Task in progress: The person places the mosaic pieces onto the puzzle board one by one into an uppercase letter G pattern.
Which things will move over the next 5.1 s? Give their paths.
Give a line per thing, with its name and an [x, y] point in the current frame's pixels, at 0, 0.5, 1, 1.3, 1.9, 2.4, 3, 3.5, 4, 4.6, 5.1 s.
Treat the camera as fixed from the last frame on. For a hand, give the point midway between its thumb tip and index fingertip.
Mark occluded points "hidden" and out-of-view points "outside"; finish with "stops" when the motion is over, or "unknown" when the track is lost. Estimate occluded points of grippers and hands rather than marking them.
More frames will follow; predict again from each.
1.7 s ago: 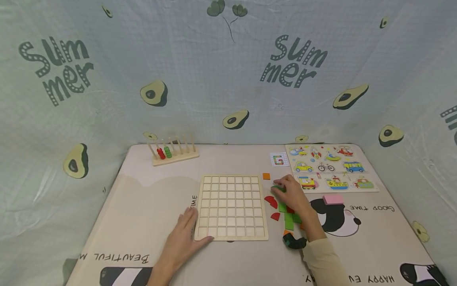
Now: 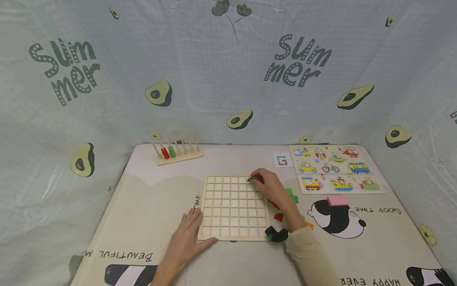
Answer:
dark green quarter-circle tile: [251, 180] [232, 181] [220, 185] stops
right hand: [248, 179] [230, 181] [217, 184] [215, 185] [215, 186] [217, 181] [228, 179] [242, 180] [258, 181] [276, 184] [285, 188]

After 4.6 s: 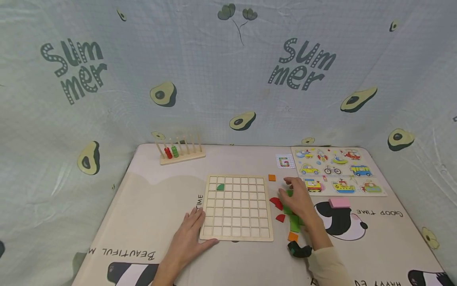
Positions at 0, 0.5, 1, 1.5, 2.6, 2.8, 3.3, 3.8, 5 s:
light green square tile: [289, 192] [290, 193] [290, 193] [287, 190] [257, 179] [251, 180] [235, 185] [228, 187] [229, 187]
right hand: [278, 185] [287, 189] [285, 191] [283, 188] [255, 178] [249, 179] [233, 184] stops

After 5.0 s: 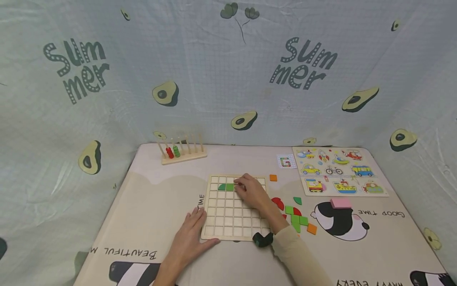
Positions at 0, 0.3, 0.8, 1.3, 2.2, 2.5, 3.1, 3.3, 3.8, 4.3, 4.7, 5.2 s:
orange square tile: [273, 178] [273, 178] [273, 178] [274, 178] [274, 178] [272, 178] [261, 177] [257, 179] [245, 182] [239, 186] stops
right hand: [231, 185] [239, 183] [256, 178] [266, 176] [271, 178] [270, 177] [258, 177] [254, 178] [242, 181] [236, 185] stops

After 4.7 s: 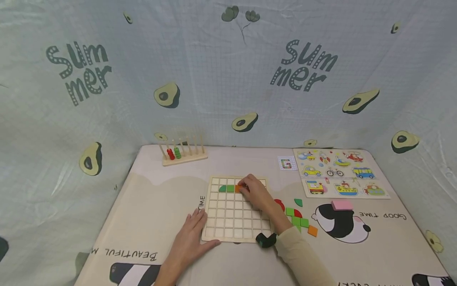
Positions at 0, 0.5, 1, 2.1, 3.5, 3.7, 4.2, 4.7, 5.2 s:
dark green quarter-circle tile: [298, 203] [298, 203] [298, 203] hidden [299, 201] [299, 201] [301, 197] [295, 191] [283, 185]
right hand: [235, 187] [235, 188] [237, 186] [269, 187] [292, 201] [293, 201] [297, 195] [293, 189] [280, 185]

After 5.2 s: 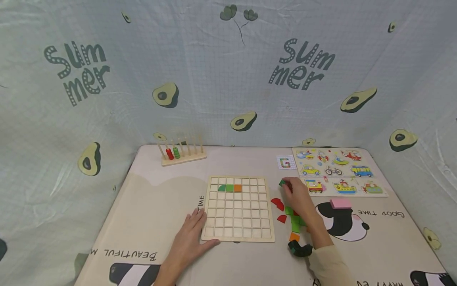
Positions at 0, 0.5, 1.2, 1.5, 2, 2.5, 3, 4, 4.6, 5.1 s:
dark green quarter-circle tile: [282, 184] [268, 181] [251, 185] [247, 186] stops
right hand: [279, 184] [265, 181] [249, 183] [244, 186] [242, 188] [242, 188] [242, 187] [262, 189] [278, 193] [284, 203]

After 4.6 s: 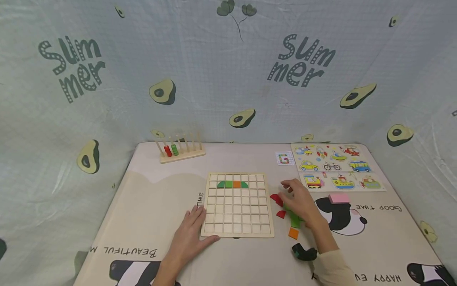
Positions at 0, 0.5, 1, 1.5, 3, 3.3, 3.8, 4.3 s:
light green square tile: [286, 207] [286, 207] [288, 206] [288, 204] [243, 190] [236, 191] [225, 192] [220, 192]
right hand: [277, 189] [283, 199] [283, 206] [283, 203] [241, 190] [234, 190] [223, 190] [217, 190]

